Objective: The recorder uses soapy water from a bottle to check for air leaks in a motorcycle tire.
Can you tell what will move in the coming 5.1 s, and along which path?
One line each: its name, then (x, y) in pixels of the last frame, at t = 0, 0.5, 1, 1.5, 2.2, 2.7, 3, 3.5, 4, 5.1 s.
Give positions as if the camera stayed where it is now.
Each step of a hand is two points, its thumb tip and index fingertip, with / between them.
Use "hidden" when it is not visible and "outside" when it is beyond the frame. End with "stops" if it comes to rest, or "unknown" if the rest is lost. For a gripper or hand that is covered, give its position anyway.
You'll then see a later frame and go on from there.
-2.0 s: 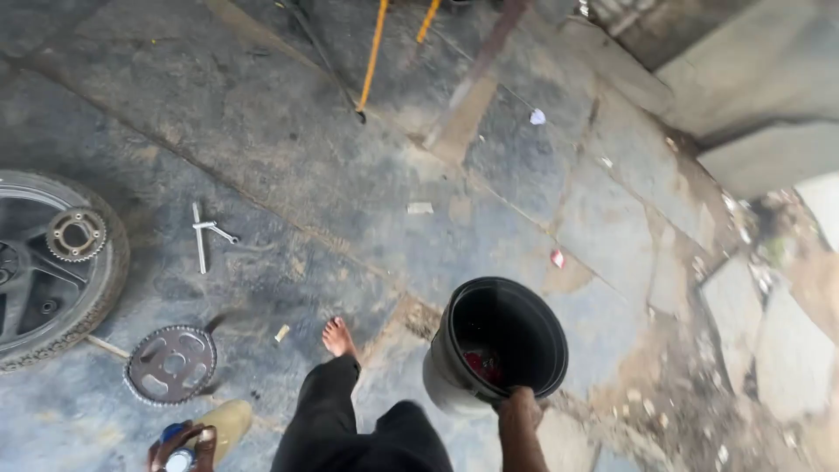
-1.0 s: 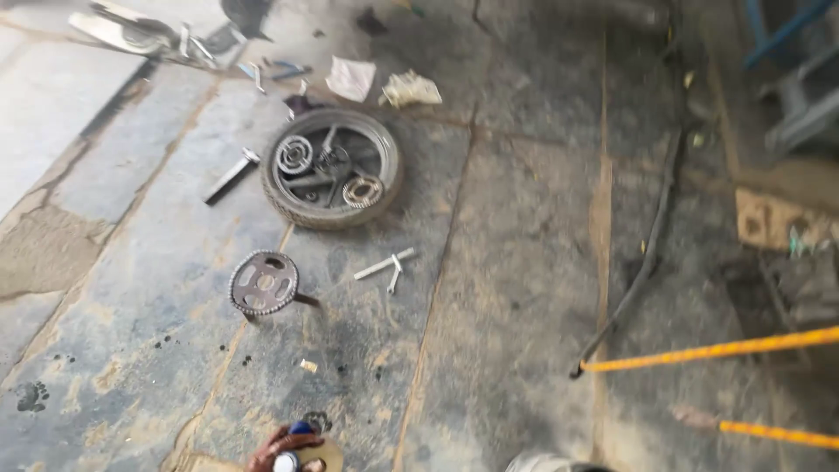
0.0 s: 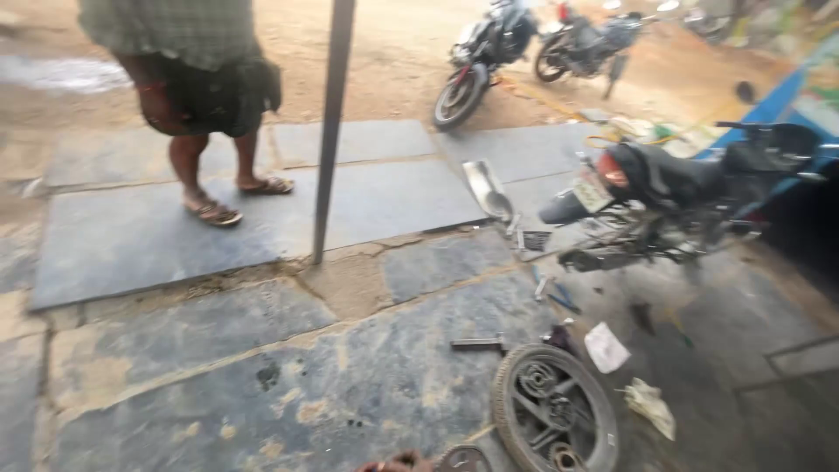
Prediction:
clear plastic bottle of soapy water: (439, 468) (432, 278) hidden hidden hidden hidden hidden hidden hidden hidden
blue bottle cap: (461, 447) (455, 248) hidden hidden hidden hidden hidden hidden hidden outside
left hand: (397, 471)/(403, 459) (454, 277)/(441, 272) (466, 147)/(463, 144) (455, 63)/(453, 66) outside outside outside outside outside outside
right hand: (398, 452)/(404, 451) (453, 252)/(446, 239) (465, 126)/(459, 120) (460, 38)/(456, 33) outside outside outside outside outside outside

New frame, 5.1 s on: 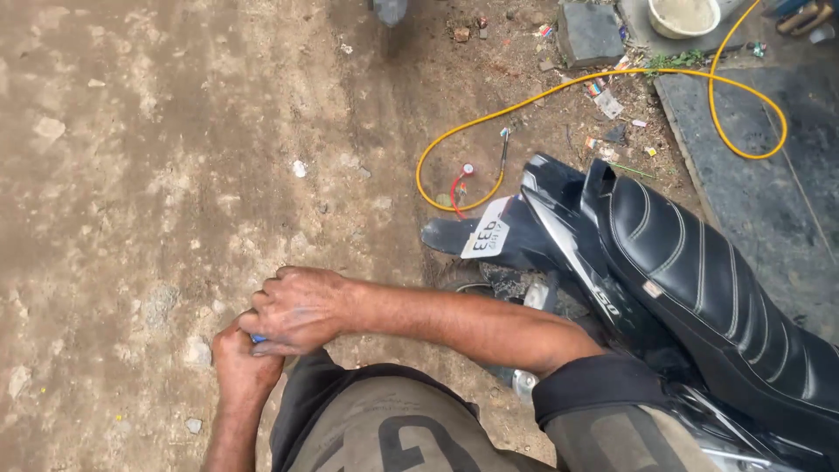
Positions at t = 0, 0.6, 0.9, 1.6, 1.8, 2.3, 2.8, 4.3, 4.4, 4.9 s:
clear plastic bottle of soapy water: hidden hidden (338, 19) outside (433, 23) (424, 78) (412, 98) (403, 80) stops
blue bottle cap: (258, 340) (298, 53) (332, 16) outside (426, 20) (428, 67) (406, 67) (390, 44) (390, 44) (392, 37)
motorcycle rear wheel with black tire: hidden hidden hidden hidden hidden (383, 49) (383, 49) (397, 34) stops
left hand: (282, 323)/(274, 322) (311, 79)/(313, 61) (359, 29)/(356, 23) outside outside (432, 62)/(431, 58) (370, 48)/(360, 49) (393, 48)/(377, 34) (393, 46)/(378, 31) (389, 42)/(376, 35)
right hand: (258, 356)/(271, 319) (285, 57)/(310, 53) (348, 6)/outside (409, 22)/(439, 3) (413, 53)/(426, 40) (413, 100)/(427, 77) (408, 107)/(416, 91) (398, 79)/(408, 72) stops

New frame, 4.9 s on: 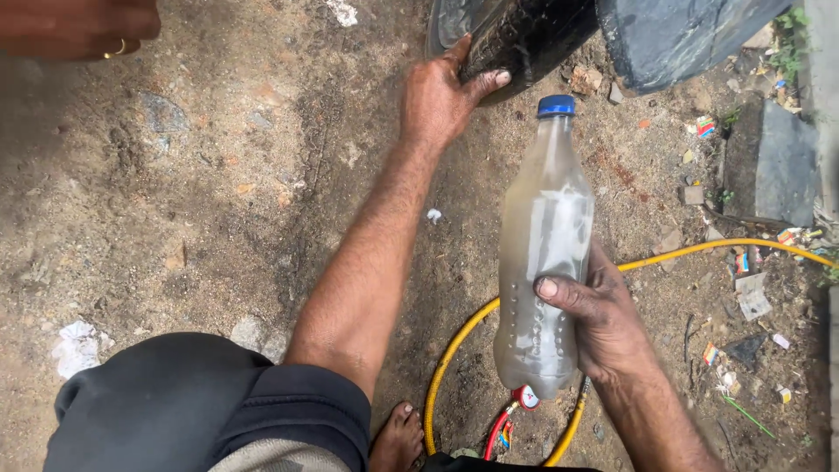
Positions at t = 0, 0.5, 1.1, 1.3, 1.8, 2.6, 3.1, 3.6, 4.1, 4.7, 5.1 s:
clear plastic bottle of soapy water: (544, 256) (538, 246) (560, 255) (563, 253) (556, 256) (541, 260) (552, 251) (558, 251) stops
blue bottle cap: (556, 106) (598, 138) (634, 147) (643, 146) (627, 151) (605, 150) (621, 144) (637, 143) (644, 146) (650, 138) (645, 142)
motorcycle rear wheel with black tire: (511, 39) outside outside outside (483, 20) (483, 22) outside outside outside outside outside
left hand: (504, 88)/(466, 45) (518, 89)/(479, 46) (503, 96)/(479, 39) (503, 96)/(481, 38) (490, 101)/(472, 53) (488, 98)/(467, 44) (497, 93)/(472, 37) (500, 95)/(477, 40) (506, 89)/(482, 32) (511, 86)/(488, 31) (494, 97)/(475, 40)
right hand: (539, 293)/(547, 233) (522, 277)/(553, 221) (547, 284)/(564, 237) (549, 284)/(569, 234) (543, 288)/(568, 226) (533, 286)/(553, 229) (542, 273)/(565, 225) (551, 277)/(562, 232) (555, 280)/(569, 233) (561, 276)/(566, 233) (554, 282)/(568, 233)

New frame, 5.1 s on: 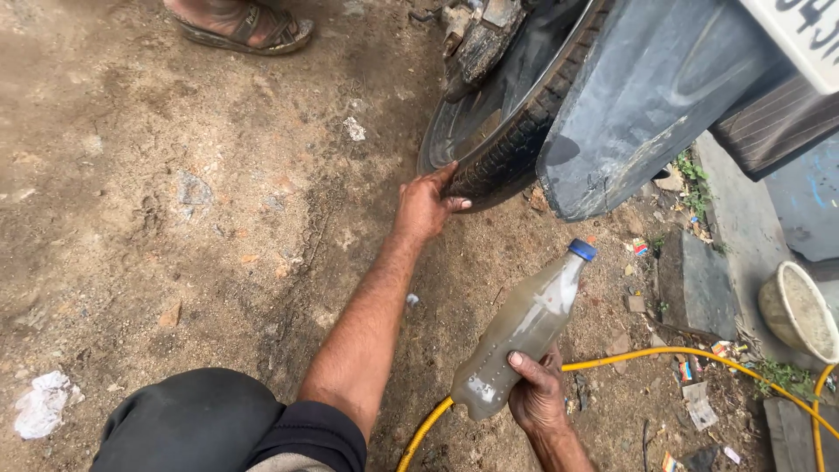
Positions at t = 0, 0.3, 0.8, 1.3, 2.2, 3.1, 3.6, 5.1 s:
clear plastic bottle of soapy water: (522, 334) (528, 343) (521, 342) (513, 341) (512, 343) (508, 347) (512, 351) (530, 345)
blue bottle cap: (582, 250) (593, 259) (580, 257) (569, 256) (565, 255) (557, 260) (539, 252) (549, 241)
motorcycle rear wheel with black tire: (506, 118) (508, 116) (500, 125) (501, 119) (506, 111) (490, 144) (491, 153) (502, 167)
left hand: (469, 204)/(457, 162) (462, 211)/(450, 168) (479, 202)/(459, 161) (482, 200)/(465, 158) (494, 193)/(472, 153) (474, 214)/(464, 154) (519, 176)/(475, 136) (511, 196)/(482, 145)
right hand: (515, 359)/(526, 319) (523, 366)/(533, 325) (513, 368)/(521, 329) (507, 366)/(518, 324) (505, 365)/(514, 324) (500, 373)/(515, 323) (504, 375)/(516, 327) (520, 370)/(533, 319)

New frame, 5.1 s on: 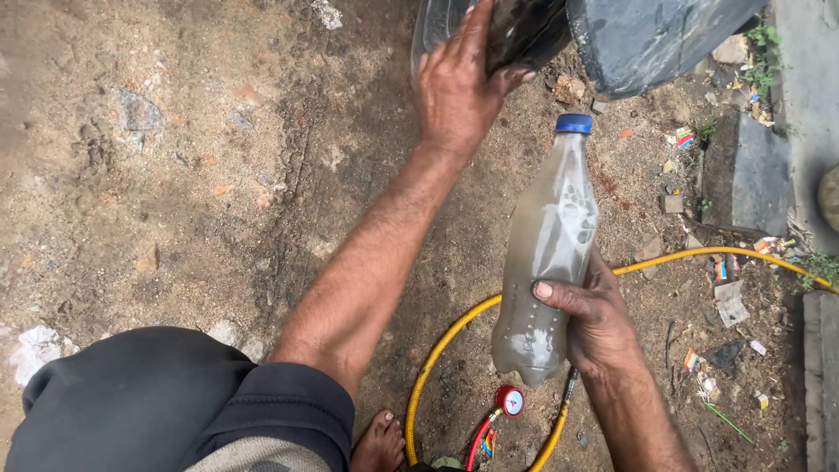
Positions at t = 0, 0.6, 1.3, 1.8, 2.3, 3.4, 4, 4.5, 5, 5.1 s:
clear plastic bottle of soapy water: (547, 257) (528, 267) (542, 258) (541, 253) (539, 266) (520, 274) (522, 261) (524, 279) (535, 281) (533, 276)
blue bottle cap: (573, 125) (537, 125) (565, 118) (555, 107) (551, 128) (522, 141) (531, 126) (533, 149) (548, 149) (541, 147)
motorcycle rear wheel with black tire: (511, 33) (503, 24) (508, 30) (497, 23) (504, 48) (484, 63) stops
left hand: (523, 71)/outside (502, 92)/(469, 33) (470, 122)/(447, 50) (465, 164)/(465, 101) (516, 93)/(461, 14) (486, 111)/(450, 27) (444, 120)/(474, 75) (481, 104)/(440, 47) (468, 114)/(425, 60) (477, 110)/(425, 45)
right hand: (534, 288)/(550, 226) (520, 298)/(530, 235) (534, 284)/(548, 233) (534, 280)/(542, 224) (530, 292)/(541, 231) (507, 300)/(521, 236) (511, 292)/(521, 234) (515, 302)/(528, 249) (529, 303)/(539, 246) (527, 302)/(536, 250)

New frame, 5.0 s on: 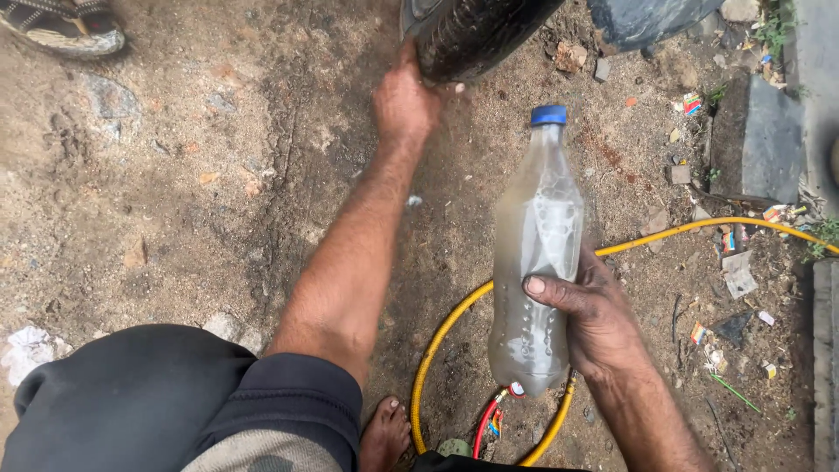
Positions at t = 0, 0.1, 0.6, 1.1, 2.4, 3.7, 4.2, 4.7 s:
clear plastic bottle of soapy water: (537, 260) (535, 254) (533, 247) (519, 245) (520, 242) (507, 250) (523, 246) (519, 249)
blue bottle cap: (548, 115) (540, 114) (541, 108) (517, 101) (524, 101) (503, 107) (526, 106) (522, 108)
motorcycle rear wheel with black tire: (475, 34) (479, 29) (477, 30) (488, 8) (477, 33) (489, 16) (481, 12) (479, 19)
left hand: (463, 83)/(413, 26) (472, 79)/(412, 9) (475, 75)/(422, 0) (466, 38)/outside (466, 21)/outside (458, 18)/outside (477, 70)/outside (440, 40)/(429, 5)
right hand: (530, 283)/(541, 222) (529, 282)/(538, 227) (525, 275)/(532, 221) (510, 269)/(521, 216) (512, 266)/(522, 211) (497, 274)/(512, 213) (516, 268)/(523, 222) (509, 276)/(523, 216)

